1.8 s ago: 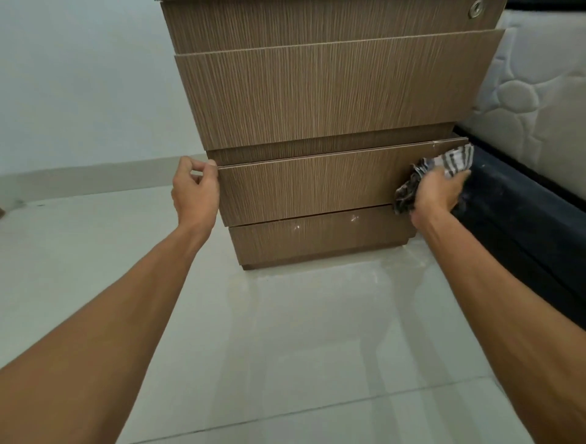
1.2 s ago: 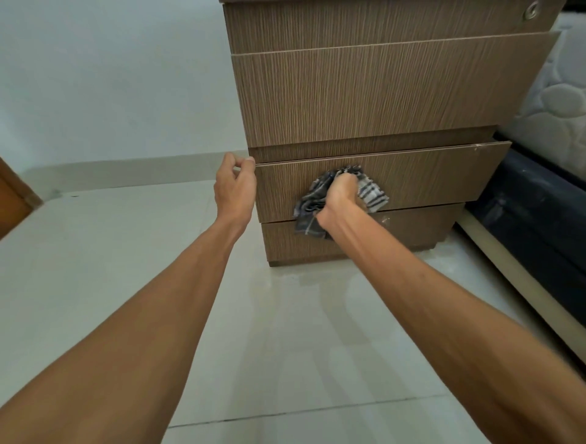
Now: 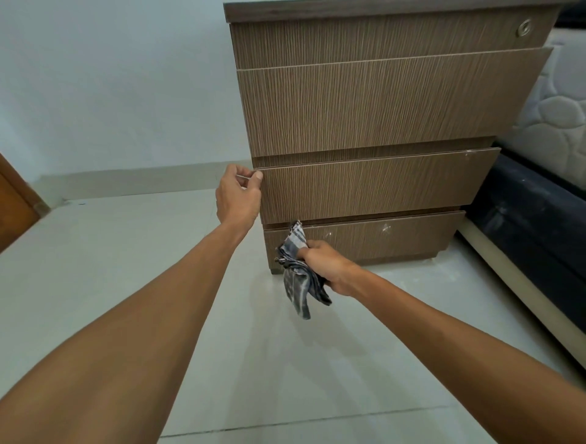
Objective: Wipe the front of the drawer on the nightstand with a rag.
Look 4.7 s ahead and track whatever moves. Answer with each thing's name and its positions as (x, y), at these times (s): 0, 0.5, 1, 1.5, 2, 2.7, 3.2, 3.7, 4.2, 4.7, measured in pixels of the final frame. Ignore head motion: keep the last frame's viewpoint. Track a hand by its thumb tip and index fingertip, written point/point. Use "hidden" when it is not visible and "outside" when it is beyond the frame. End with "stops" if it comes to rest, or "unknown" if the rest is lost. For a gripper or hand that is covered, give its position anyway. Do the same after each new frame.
gray plaid rag: (299, 269) (319, 276) (322, 273) (302, 233) (296, 241) (415, 232) (471, 237) (296, 260) (335, 256) (425, 255)
wood-grain drawer with white interior: (363, 240) (362, 241) (364, 241) (369, 250) (370, 252) (366, 255) (365, 256) (368, 251) (372, 251) (373, 253)
left hand: (256, 170)/(250, 173) (256, 228)/(259, 225) (260, 247)/(264, 227) (258, 251)/(265, 238) (258, 258)/(264, 240) (269, 244)/(268, 243) (267, 246)/(267, 243) (271, 234)/(268, 243) stops
right hand: (292, 250)/(288, 258) (313, 261)/(305, 258) (318, 258)/(313, 259) (311, 236)/(303, 219) (287, 254)/(285, 233) (409, 241)/(407, 223) (478, 235)/(485, 235) (302, 258)/(282, 251) (374, 243)/(347, 269) (445, 237)/(425, 241)

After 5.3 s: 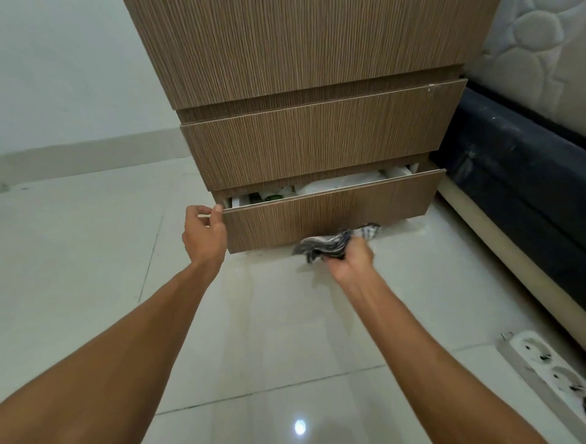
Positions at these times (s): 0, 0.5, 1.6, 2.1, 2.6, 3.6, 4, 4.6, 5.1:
gray plaid rag: (333, 243) (293, 252) (337, 222) (392, 213) (420, 204) (306, 244) (305, 242) outside outside
wood-grain drawer with white interior: (331, 212) (325, 203) (321, 200) (323, 200) (322, 201) (312, 195) stops
left hand: (215, 204)/(211, 213) (211, 195)/(211, 206) (207, 195)/(211, 205) (207, 195)/(210, 206) (208, 197)/(209, 205) (285, 238)/(286, 238) (274, 272)/(276, 260) unknown
right hand: (337, 239)/(333, 235) (299, 240)/(293, 236) (364, 215)/(348, 208) (425, 202)/(403, 197) (433, 196)/(424, 195) (312, 231)/(308, 231) (336, 253)/(314, 235) unknown

